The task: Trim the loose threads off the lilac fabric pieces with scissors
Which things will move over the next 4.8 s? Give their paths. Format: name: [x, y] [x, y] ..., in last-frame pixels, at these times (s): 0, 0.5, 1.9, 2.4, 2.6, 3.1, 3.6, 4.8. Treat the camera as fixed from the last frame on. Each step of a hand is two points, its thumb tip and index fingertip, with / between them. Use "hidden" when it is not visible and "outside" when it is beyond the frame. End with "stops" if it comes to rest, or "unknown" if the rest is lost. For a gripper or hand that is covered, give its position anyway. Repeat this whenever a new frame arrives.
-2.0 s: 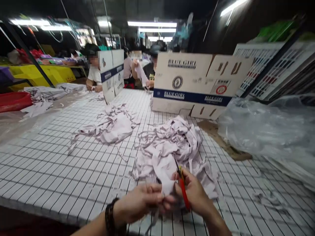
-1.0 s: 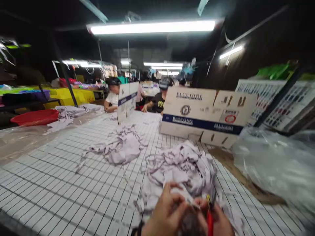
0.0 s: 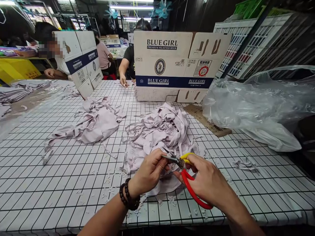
red and yellow scissors: [185, 168] [188, 172] [197, 172] [238, 164] [299, 154] [190, 148] hidden [192, 169]
lilac fabric piece with straps: [165, 178] [164, 180] [172, 171] [193, 155] [172, 149] [162, 161] [158, 163] [131, 145]
left hand: [168, 158]/[171, 166] [170, 160]/[171, 169] [158, 172]/[164, 174] [152, 139]/[158, 138] [106, 140]/[108, 144] [143, 139]/[139, 135] [157, 147]/[155, 147] [162, 125]/[157, 124]
right hand: [179, 171]/[185, 169] [180, 172]/[191, 175] [180, 173]/[185, 173] unknown

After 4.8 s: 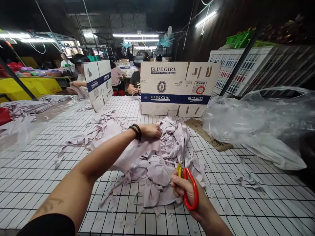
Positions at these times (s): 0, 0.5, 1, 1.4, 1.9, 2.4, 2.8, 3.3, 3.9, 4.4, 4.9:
red and yellow scissors: [186, 177] [181, 190] [170, 184] [151, 167] [156, 167] [155, 176] [156, 176] [156, 176] [161, 167] [170, 181] [187, 188]
lilac fabric piece with straps: [133, 152] [136, 162] [130, 164] [125, 160] [123, 157] [123, 161] [122, 161] [122, 161] [121, 160] [88, 133] [98, 135]
left hand: [161, 136]/[156, 135] [159, 175]/[165, 188] [150, 177]/[153, 180] [138, 169]/[143, 174] [135, 162]/[140, 168] [139, 166]/[142, 174] [139, 167]/[143, 174] [138, 166]/[143, 173] [135, 162]/[138, 170] [104, 106]/[100, 110] [165, 143]/[164, 141]
right hand: [172, 175]/[174, 177] [172, 185]/[174, 192] [157, 181]/[164, 179] [141, 165]/[146, 166] [145, 170]/[150, 169] [150, 178]/[157, 175] [151, 178]/[158, 177] [151, 177]/[160, 178] [151, 169]/[160, 173] [160, 184]/[169, 185] [176, 186]/[184, 191]

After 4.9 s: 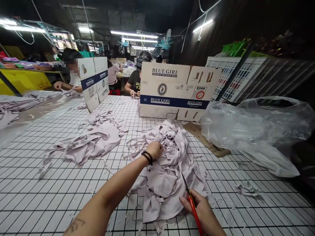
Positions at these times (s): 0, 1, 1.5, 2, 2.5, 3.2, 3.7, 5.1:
red and yellow scissors: [191, 199] [177, 185] [183, 205] [175, 181] [185, 189] [187, 201] [187, 202] hidden
lilac fabric piece with straps: [165, 156] [158, 195] [167, 187] [164, 196] [169, 193] [172, 197] [169, 200] [173, 179]
left hand: [166, 149]/[164, 146] [152, 216]/[153, 230] [175, 184]/[173, 190] [166, 178]/[168, 184] [170, 184]/[174, 194] [173, 185]/[173, 197] [173, 187]/[174, 198] [177, 198]/[180, 211]
right hand: [179, 197]/[187, 202] [164, 182]/[171, 186] [172, 199]/[176, 199] [165, 181]/[168, 176] [172, 186]/[178, 186] [180, 200]/[189, 202] [178, 202]/[189, 205] unknown

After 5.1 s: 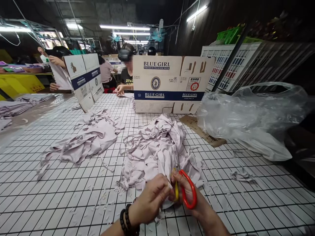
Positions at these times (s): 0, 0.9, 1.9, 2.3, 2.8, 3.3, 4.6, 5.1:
red and yellow scissors: hidden [219, 184] [223, 167] [194, 157] [203, 159] [198, 158] [156, 170] [147, 163]
lilac fabric piece with straps: [166, 170] [185, 171] [152, 166] [153, 153] [152, 156] [165, 151] [164, 157] [163, 159]
left hand: [170, 188]/[174, 200] [135, 139]/[135, 136] [117, 132]/[118, 136] [129, 132]/[132, 133] [122, 138]/[121, 139] unknown

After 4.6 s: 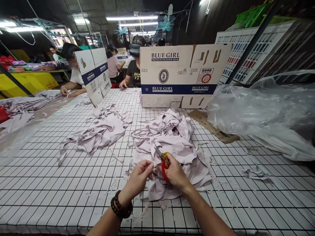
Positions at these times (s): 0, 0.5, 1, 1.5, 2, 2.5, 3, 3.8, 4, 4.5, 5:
red and yellow scissors: [163, 163] [155, 155] [160, 142] [166, 156] [153, 159] [168, 170] [165, 178] [166, 178] [166, 178] [176, 166] [194, 176]
lilac fabric piece with straps: [172, 151] [171, 152] [151, 157] [158, 169] [154, 174] [156, 178] [157, 183] [158, 183] [158, 183] [160, 169] [161, 161]
left hand: [155, 164]/[155, 170] [155, 176]/[157, 178] [145, 159]/[152, 160] [151, 162]/[156, 165] [139, 164]/[145, 167] [142, 169]/[148, 174] [146, 171]/[149, 183] [146, 171]/[150, 181] [146, 170]/[151, 179] [144, 167]/[150, 175] [144, 159]/[141, 161]
right hand: [158, 167]/[161, 161] [146, 153]/[153, 157] [146, 145]/[156, 145] [153, 159]/[159, 156] [146, 162]/[148, 159] [158, 178]/[167, 171] [161, 184]/[168, 178] [160, 180]/[172, 179] [161, 179]/[173, 179] [164, 169]/[172, 171] [181, 176]/[190, 181]

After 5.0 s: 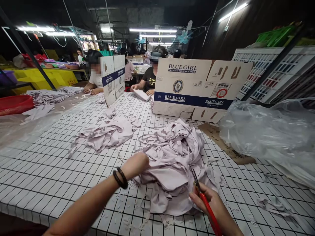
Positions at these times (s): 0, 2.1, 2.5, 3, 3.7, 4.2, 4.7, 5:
red and yellow scissors: [202, 195] [206, 191] [179, 182] [176, 196] [189, 172] [189, 152] [205, 216] [192, 205]
lilac fabric piece with straps: [165, 172] [106, 133] stops
lilac fabric piece with straps: hidden [160, 147] [149, 171] [148, 168] [164, 172] [171, 171] [178, 187] [176, 183]
left hand: [149, 166]/[146, 168] [146, 142]/[143, 147] [121, 173]/[125, 172] [131, 156]/[133, 161] [149, 173]/[140, 174] [160, 199]/[164, 205] [180, 202]/[183, 210] [181, 199]/[184, 208]
right hand: [188, 192]/[197, 199] [193, 185]/[194, 192] [166, 184]/[173, 184] [163, 200]/[170, 199] [175, 172]/[181, 170] [181, 154]/[181, 147] [190, 217]/[194, 208] [180, 198]/[182, 197]

